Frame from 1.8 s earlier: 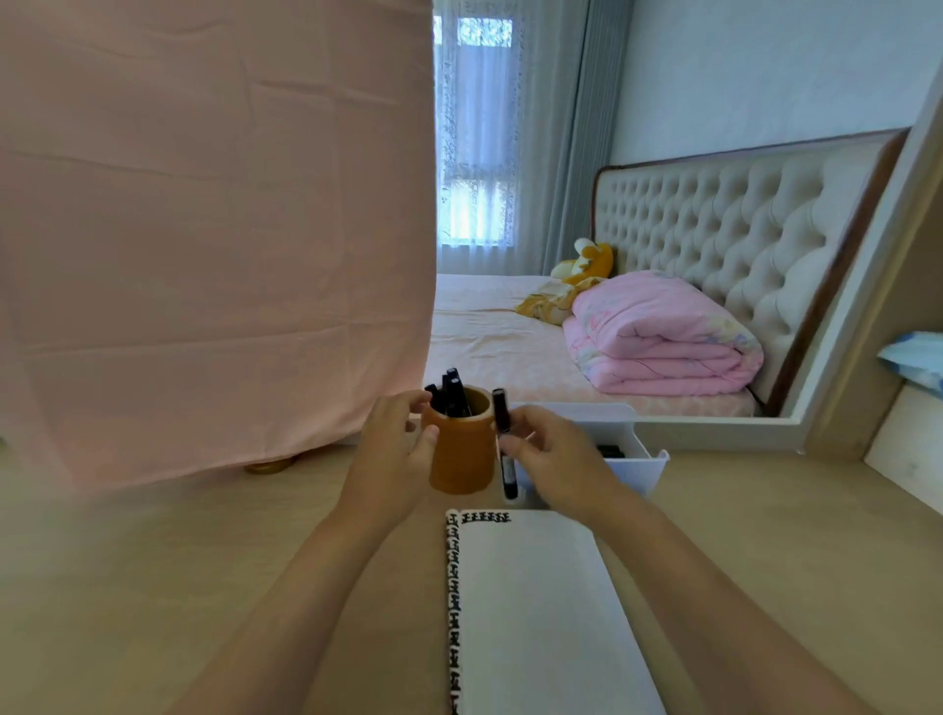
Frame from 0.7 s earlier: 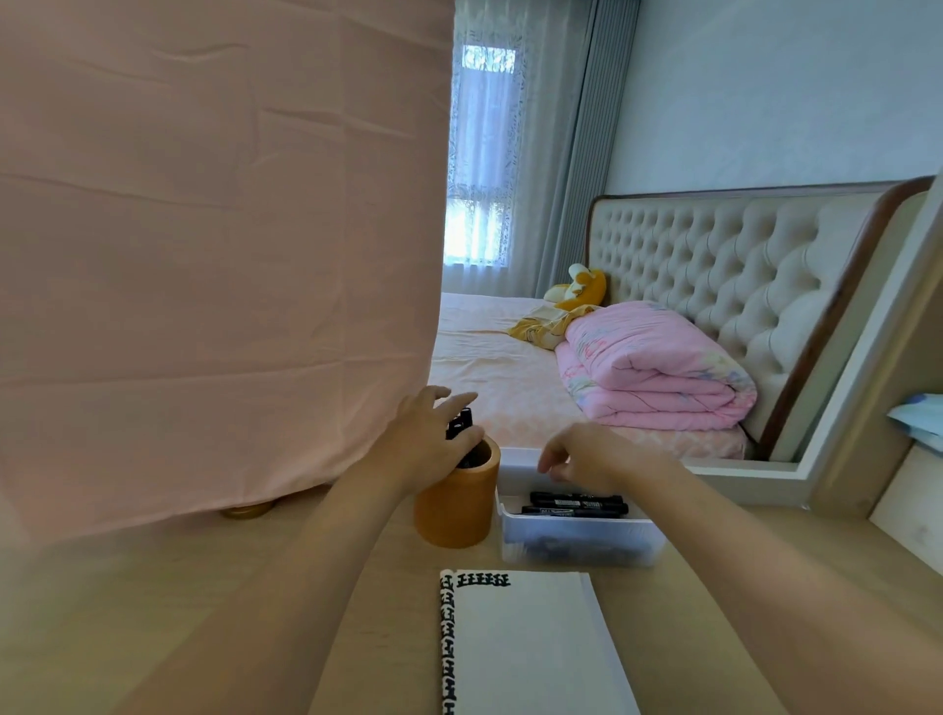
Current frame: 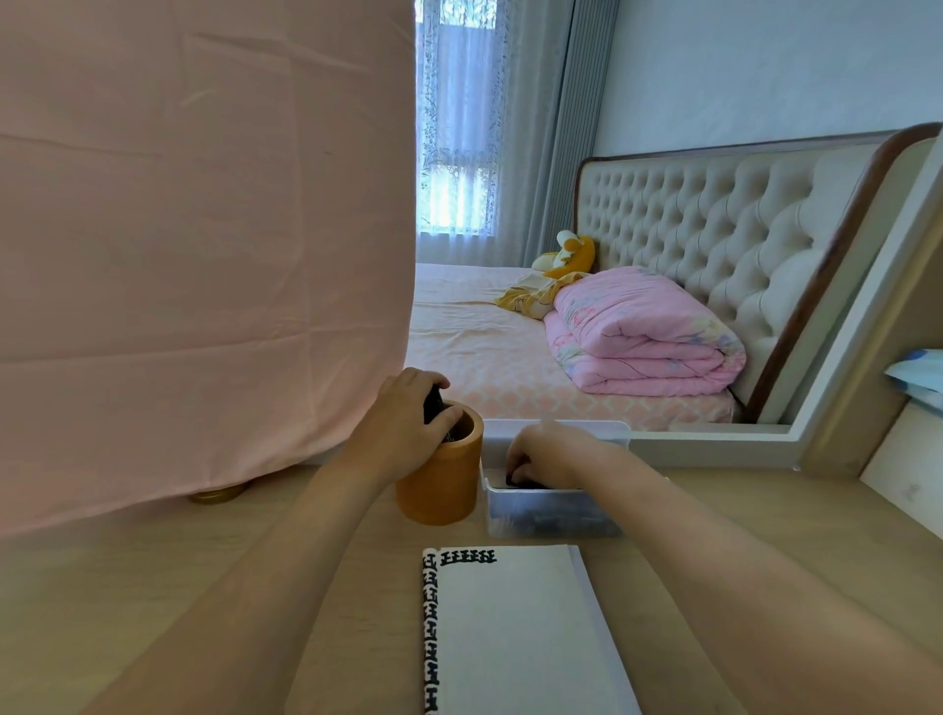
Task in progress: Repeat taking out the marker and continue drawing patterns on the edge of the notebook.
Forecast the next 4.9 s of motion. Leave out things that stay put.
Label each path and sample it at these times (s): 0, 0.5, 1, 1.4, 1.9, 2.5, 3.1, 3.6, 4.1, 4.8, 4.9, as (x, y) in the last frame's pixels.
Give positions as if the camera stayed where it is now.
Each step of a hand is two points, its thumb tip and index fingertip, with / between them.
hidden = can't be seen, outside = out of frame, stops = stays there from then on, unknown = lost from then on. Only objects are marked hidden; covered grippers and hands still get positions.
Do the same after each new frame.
black marker: (516, 479) (549, 437) (514, 541) (495, 573) (497, 572) (497, 567) (541, 537) (546, 557) (542, 527) (541, 542) (541, 542)
black marker cap: hidden hidden hidden hidden hidden hidden (394, 552) (379, 550) (364, 548) stops
left hand: (458, 407)/(448, 378) (496, 451)/(508, 413) (483, 548)/(498, 522) (487, 581)/(501, 542) (475, 570)/(496, 554) (467, 562)/(481, 559) (413, 538)/(420, 505) (469, 601)/(459, 529) (474, 575)/(465, 526) (478, 581)/(472, 530) (478, 581)/(472, 530)
right hand: (514, 471)/(509, 473) (570, 404)/(560, 398) (554, 531)/(555, 503) (518, 568)/(500, 548) (513, 573)/(503, 564) (508, 569)/(499, 561) (550, 546)/(526, 543) (519, 564)/(511, 533) (500, 535)/(506, 545) (496, 547)/(505, 555) (497, 548)/(506, 556)

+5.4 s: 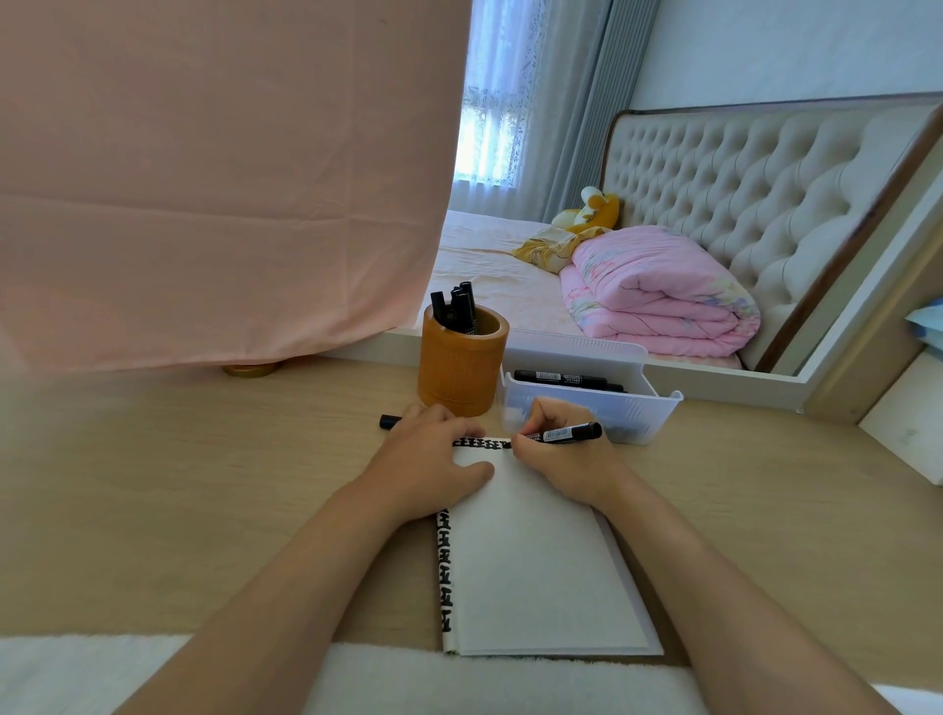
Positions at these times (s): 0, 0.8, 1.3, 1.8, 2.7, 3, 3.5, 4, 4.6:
black marker: (558, 435) (561, 434) (556, 423) (518, 448) (496, 411) (489, 414) (490, 415) (536, 297) (482, 310)
black marker cap: (389, 422) (389, 422) (389, 422) (399, 423) (448, 405) hidden hidden hidden hidden
left hand: (495, 456)/(491, 418) (494, 456)/(491, 416) (492, 436)/(489, 412) (400, 424)/(410, 408) (457, 410)/(469, 401) (468, 408)/(478, 422) (483, 407)/(492, 419) (438, 295)/(439, 266) (464, 280)/(468, 253)
right hand: (515, 440)/(527, 445) (514, 440)/(526, 446) (513, 425)/(507, 415) (521, 416)/(478, 415) (506, 405)/(489, 392) (492, 415)/(482, 399) (496, 413)/(483, 408) (535, 280)/(523, 271) (482, 317)/(477, 322)

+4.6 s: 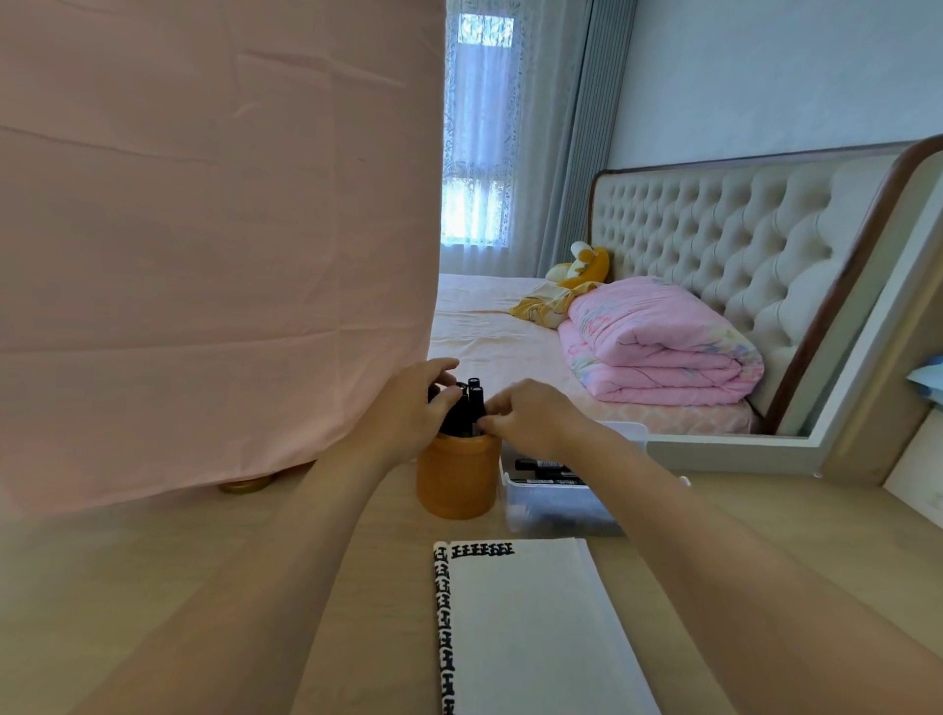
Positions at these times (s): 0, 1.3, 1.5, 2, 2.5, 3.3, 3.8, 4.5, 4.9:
black marker: hidden (545, 438) (542, 479) (523, 525) (576, 521) (512, 542) (546, 517) (583, 522) (577, 539)
left hand: (455, 382)/(458, 353) (489, 402)/(479, 355) (509, 454)/(522, 433) (491, 532)/(501, 510) (514, 539)/(506, 542) (489, 533)/(493, 563) (432, 535)/(441, 519) (498, 567)/(490, 512) (498, 571)/(488, 520)
right hand: (476, 416)/(472, 418) (554, 437)/(525, 424) (557, 491)/(534, 459) (533, 529)/(533, 518) (560, 489)/(536, 491) (512, 543)/(508, 532) (559, 515)/(532, 481) (552, 519)/(537, 525) (533, 539)/(546, 551)

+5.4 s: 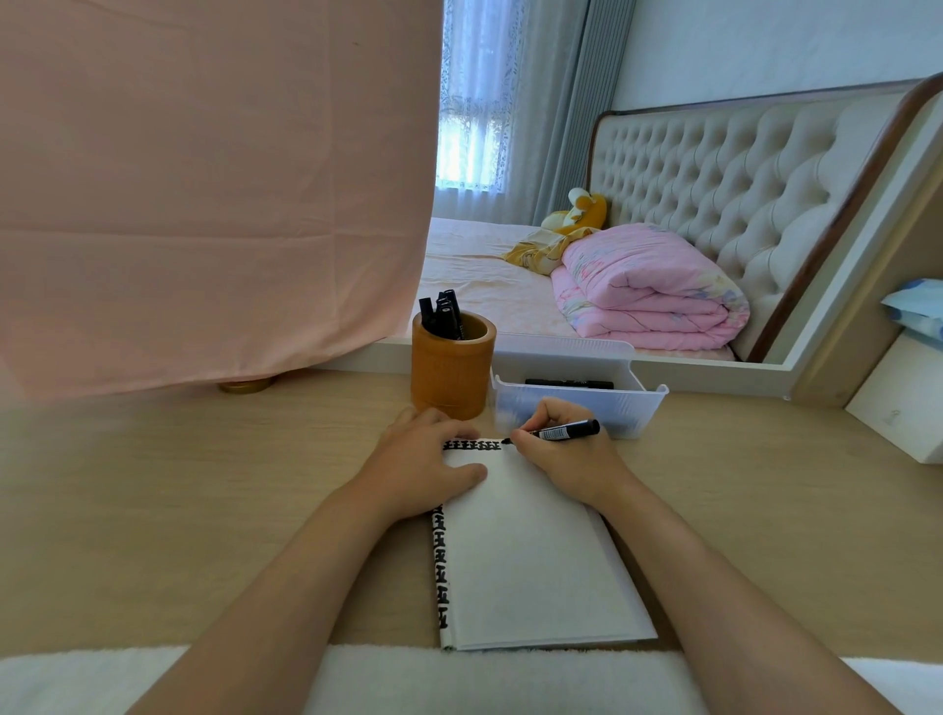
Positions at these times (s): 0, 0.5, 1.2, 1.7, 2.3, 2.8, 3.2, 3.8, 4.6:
black marker: (556, 433) (557, 434) (557, 436) (564, 436) (539, 415) (489, 420) (498, 411) (489, 423) (496, 407)
black marker cap: hidden hidden hidden hidden (416, 436) (400, 406) (435, 413) hidden hidden
left hand: (485, 459)/(484, 422) (486, 459)/(483, 422) (485, 460)/(482, 422) (485, 461)/(482, 423) (414, 415)/(436, 396) (414, 412)/(426, 402) (443, 421)/(449, 406) (463, 414)/(472, 425) (465, 428)/(461, 395)
right hand: (514, 432)/(524, 441) (517, 433)/(528, 440) (515, 436)/(525, 443) (518, 439)/(530, 444) (525, 418)/(494, 394) (499, 426)/(490, 410) (502, 409)/(490, 394) (488, 427)/(479, 409) (499, 416)/(484, 399)

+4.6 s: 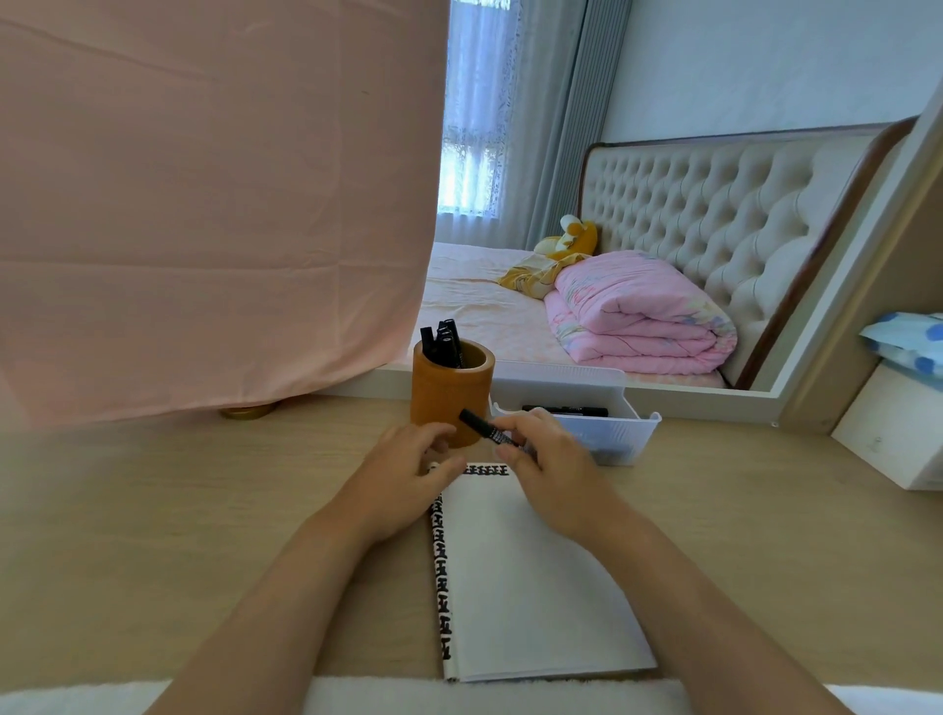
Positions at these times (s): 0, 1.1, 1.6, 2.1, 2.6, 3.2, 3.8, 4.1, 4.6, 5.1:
black marker: (497, 435) (461, 343) hidden hidden hidden hidden hidden hidden hidden hidden
black marker: (566, 410) (566, 410) (566, 410) (532, 406) (534, 371) (502, 444) (503, 455) (499, 460) (503, 456) (530, 438)
left hand: (466, 455)/(462, 422) (474, 486)/(468, 444) (476, 482)/(470, 444) (477, 480)/(471, 443) (475, 460)/(470, 419) (480, 456)/(485, 436) (494, 456)/(503, 439) (489, 458)/(503, 449) (478, 443)/(480, 473) (436, 448)/(436, 439)
right hand: (499, 443)/(485, 427) (470, 343)/(469, 343) (540, 403)/(534, 402) (530, 413)/(523, 401) (556, 361)/(556, 354) (555, 438)/(550, 432) (505, 456)/(496, 460) (507, 460)/(501, 464) (503, 457)/(494, 446) (541, 440)/(515, 406)

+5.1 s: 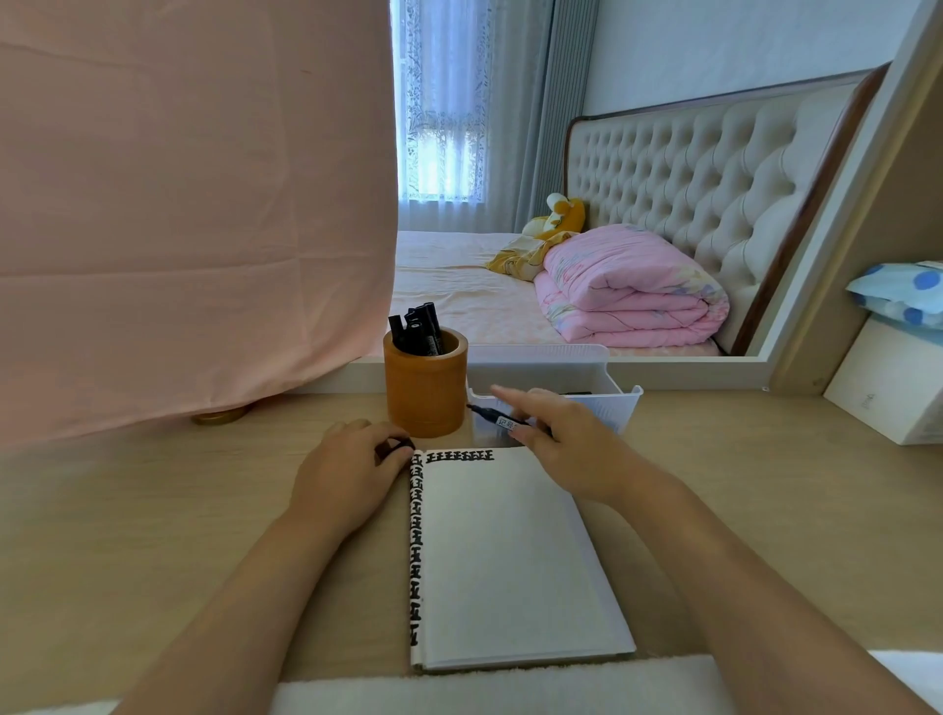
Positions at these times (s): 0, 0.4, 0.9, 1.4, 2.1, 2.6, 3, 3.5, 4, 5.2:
black marker: (510, 422) (503, 427) (530, 438) (534, 437) (532, 444) (537, 443) (538, 446) (536, 432) (495, 442) (463, 438)
black marker cap: (395, 445) (396, 450) hidden hidden hidden hidden hidden hidden (392, 455) (427, 434)
left hand: (411, 439)/(412, 430) (416, 429)/(420, 416) (471, 480)/(458, 436) (465, 466)/(465, 435) (465, 466)/(463, 435) (465, 466)/(463, 435) (465, 466)/(463, 435) (448, 447)/(457, 430) (383, 458)/(397, 441) (439, 429)/(453, 437)
right hand: (516, 423)/(488, 390) (528, 427)/(486, 399) (511, 440)/(502, 436) (504, 441)/(514, 449) (502, 445)/(513, 453) (503, 445)/(513, 453) (501, 452)/(512, 458) (500, 433)/(506, 435) (510, 428)/(458, 425) (463, 441)/(458, 425)

